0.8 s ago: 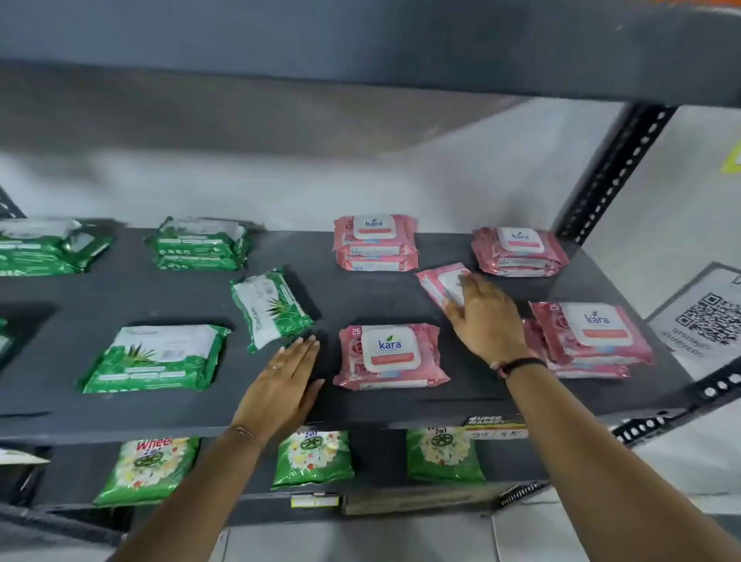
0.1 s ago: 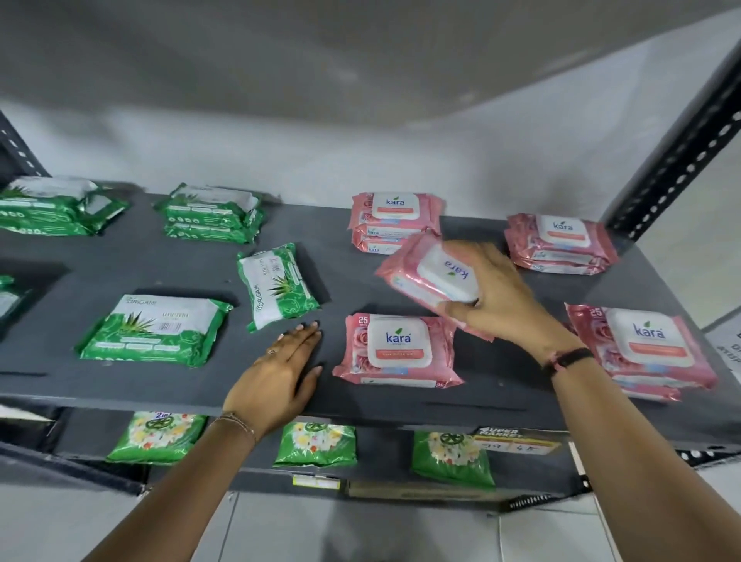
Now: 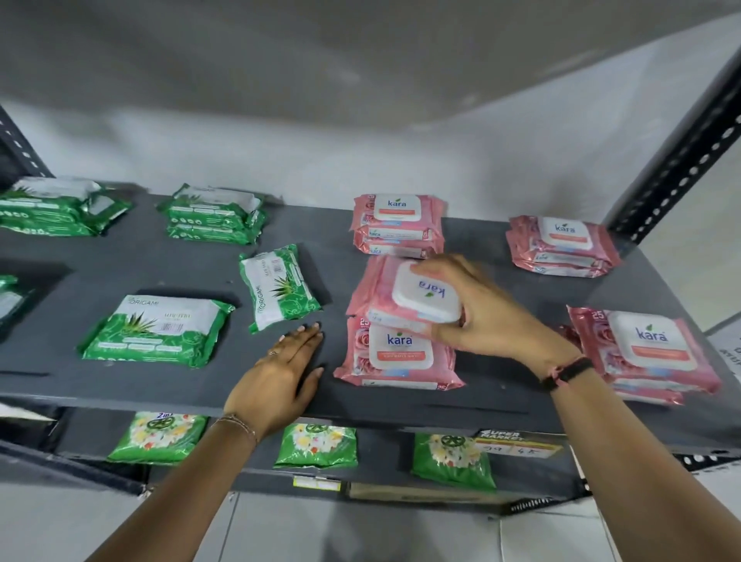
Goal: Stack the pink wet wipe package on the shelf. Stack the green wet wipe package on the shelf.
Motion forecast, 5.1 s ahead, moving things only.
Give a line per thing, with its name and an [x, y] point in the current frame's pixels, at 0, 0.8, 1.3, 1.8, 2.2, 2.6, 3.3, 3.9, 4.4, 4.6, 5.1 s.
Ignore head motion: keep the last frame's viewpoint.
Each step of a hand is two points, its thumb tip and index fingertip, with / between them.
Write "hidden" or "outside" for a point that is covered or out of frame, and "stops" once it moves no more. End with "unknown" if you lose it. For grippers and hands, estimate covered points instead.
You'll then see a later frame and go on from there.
pink wet wipe package: [408, 297] [408, 339] [391, 339] [392, 334] stops
green wet wipe package: [278, 287] [278, 287] [278, 287] [278, 287] [278, 287] [278, 287] [257, 278] [137, 315] [130, 324] [124, 324] [132, 317]
left hand: [321, 366]/[317, 338] [322, 366]/[317, 335] [321, 367]/[316, 337] [321, 366]/[317, 336] [324, 365]/[317, 337] [204, 329]/[204, 306] [84, 357]/[93, 322] [88, 361]/[93, 328] stops
right hand: [423, 332]/[413, 270] [421, 317]/[402, 296] [398, 367]/[400, 298] [392, 365]/[388, 289] [385, 369]/[385, 288] [288, 273]/[300, 236] [234, 285]/[267, 250] [113, 345]/[111, 284] [170, 294]/[132, 274] [173, 299]/[91, 287] [130, 356]/[132, 274]

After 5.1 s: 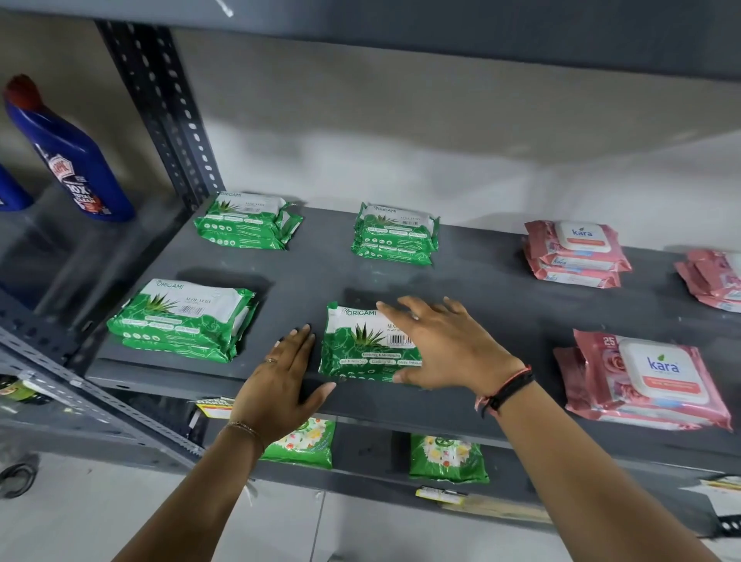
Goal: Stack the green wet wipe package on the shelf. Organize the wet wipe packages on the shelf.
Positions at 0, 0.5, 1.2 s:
left hand: [336, 377]/[308, 340] [330, 368]/[307, 320] [430, 316]/[397, 283]
right hand: [389, 377]/[378, 298] [388, 369]/[388, 288] [621, 347]/[607, 311]

